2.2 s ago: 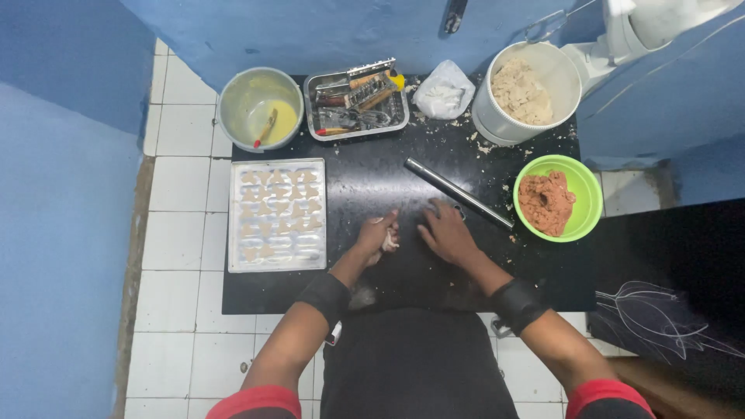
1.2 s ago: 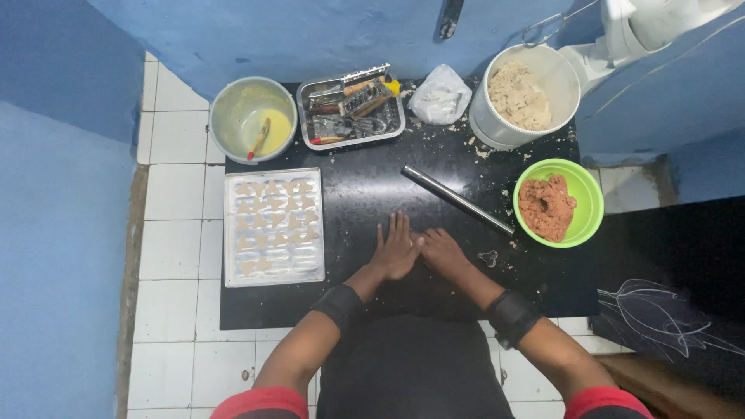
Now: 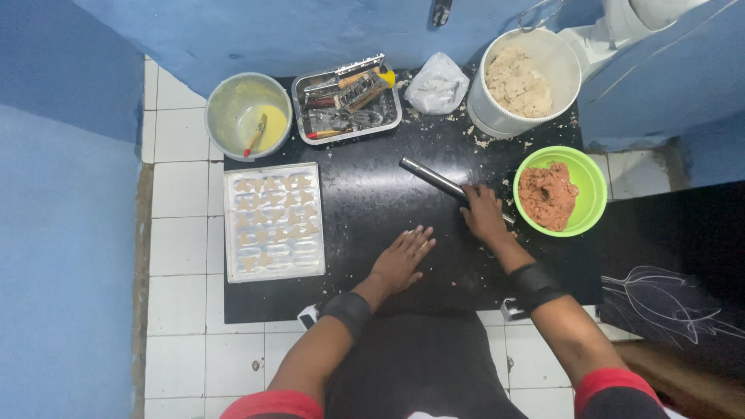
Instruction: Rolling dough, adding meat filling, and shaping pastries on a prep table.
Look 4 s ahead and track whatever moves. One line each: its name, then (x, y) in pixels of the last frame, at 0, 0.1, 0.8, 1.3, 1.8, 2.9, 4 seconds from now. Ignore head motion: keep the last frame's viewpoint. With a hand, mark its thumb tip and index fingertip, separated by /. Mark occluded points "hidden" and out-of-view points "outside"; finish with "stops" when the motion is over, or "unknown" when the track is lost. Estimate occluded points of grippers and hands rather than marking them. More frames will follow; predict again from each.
steel rolling pin: (455, 190) (450, 191) (418, 248) (411, 235) stops
left hand: (422, 274)/(434, 237) (427, 273)/(433, 234) (386, 250)/(373, 244) (385, 232)/(377, 205) (384, 228)/(378, 199) (392, 242)/(374, 209) (394, 235)/(380, 203)
right hand: (463, 206)/(463, 182) (458, 208)/(459, 186) (431, 248)/(440, 226) (431, 224)/(440, 198) (429, 224)/(438, 194) (428, 231)/(443, 201) (426, 227)/(441, 194)

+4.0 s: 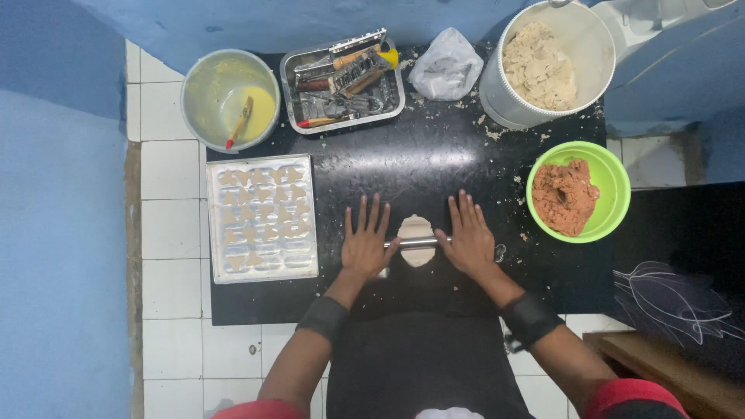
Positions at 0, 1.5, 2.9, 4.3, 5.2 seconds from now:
steel rolling pin: (417, 242) (422, 251) (461, 200) stops
small metal cookie cutter: (498, 253) (498, 253) hidden (413, 248) (493, 235)
left hand: (401, 239)/(387, 203) (401, 263)/(387, 227) (393, 249)/(383, 215) (396, 252)/(387, 218) (406, 234)/(415, 220)
right hand: (437, 230)/(454, 195) (441, 252)/(452, 224) (481, 246)/(471, 230) (410, 246)/(410, 239) (427, 234)/(427, 218)

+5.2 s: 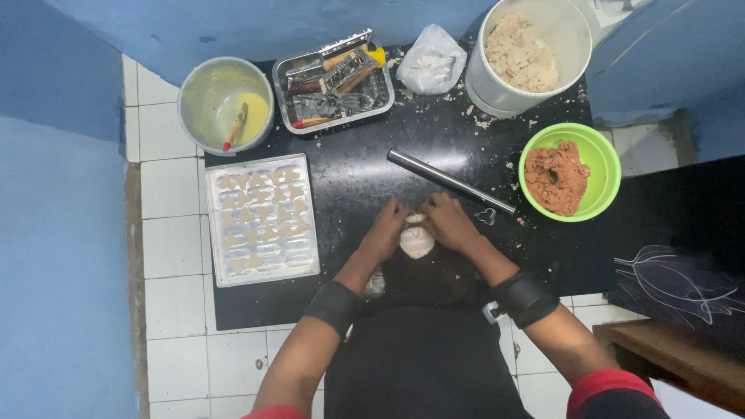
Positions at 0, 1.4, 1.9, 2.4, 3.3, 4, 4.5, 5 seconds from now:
pale dough lump: (416, 236) (416, 245) (422, 251) (438, 252) stops
three-lobed dough cutout: hidden (415, 228) (415, 228) (415, 228) (413, 226) (413, 230) (372, 227) (268, 247)
left hand: (404, 226)/(412, 211) (412, 266)/(407, 239) (408, 261)/(409, 244) (406, 243)/(400, 216) (408, 230)/(406, 218) (411, 228)/(407, 226) (380, 222)/(372, 211) (281, 246)/(274, 232)
right hand: (425, 224)/(423, 209) (421, 253)/(428, 236) (422, 262)/(417, 242) (427, 234)/(423, 210) (419, 227)/(415, 217) (419, 229)/(416, 221) (384, 227)/(381, 219) (289, 245)/(291, 241)

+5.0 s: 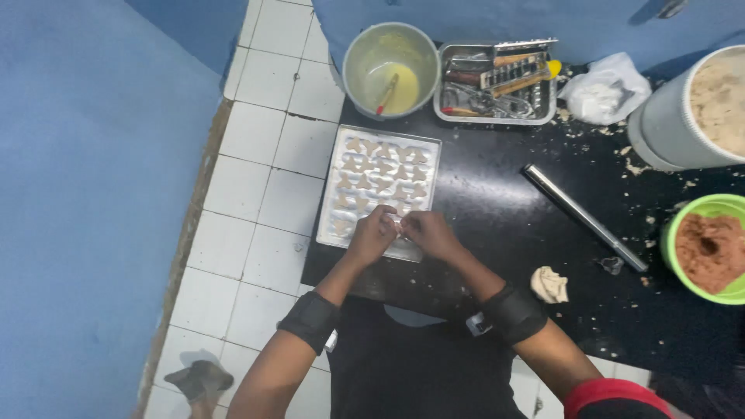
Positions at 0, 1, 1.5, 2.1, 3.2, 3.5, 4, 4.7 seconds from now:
pale dough lump: (549, 285) (549, 285) (549, 285) (537, 296) (509, 262) (537, 263) (535, 271) (529, 256)
three-lobed dough cutout: (398, 223) (377, 224) (383, 231) (391, 240) stops
left hand: (397, 226)/(392, 210) (360, 238)/(384, 224) (415, 248)/(424, 238) (512, 274)/(513, 258) (522, 239)/(521, 223) (525, 218)/(537, 224) (531, 278)/(532, 254) (526, 272)/(522, 243)
right hand: (403, 228)/(404, 224) (392, 231)/(391, 223) (443, 257)/(451, 246) (540, 311)/(530, 279) (568, 283)/(579, 263) (541, 288)/(552, 251) (561, 281)/(566, 255) (597, 287)/(584, 269)

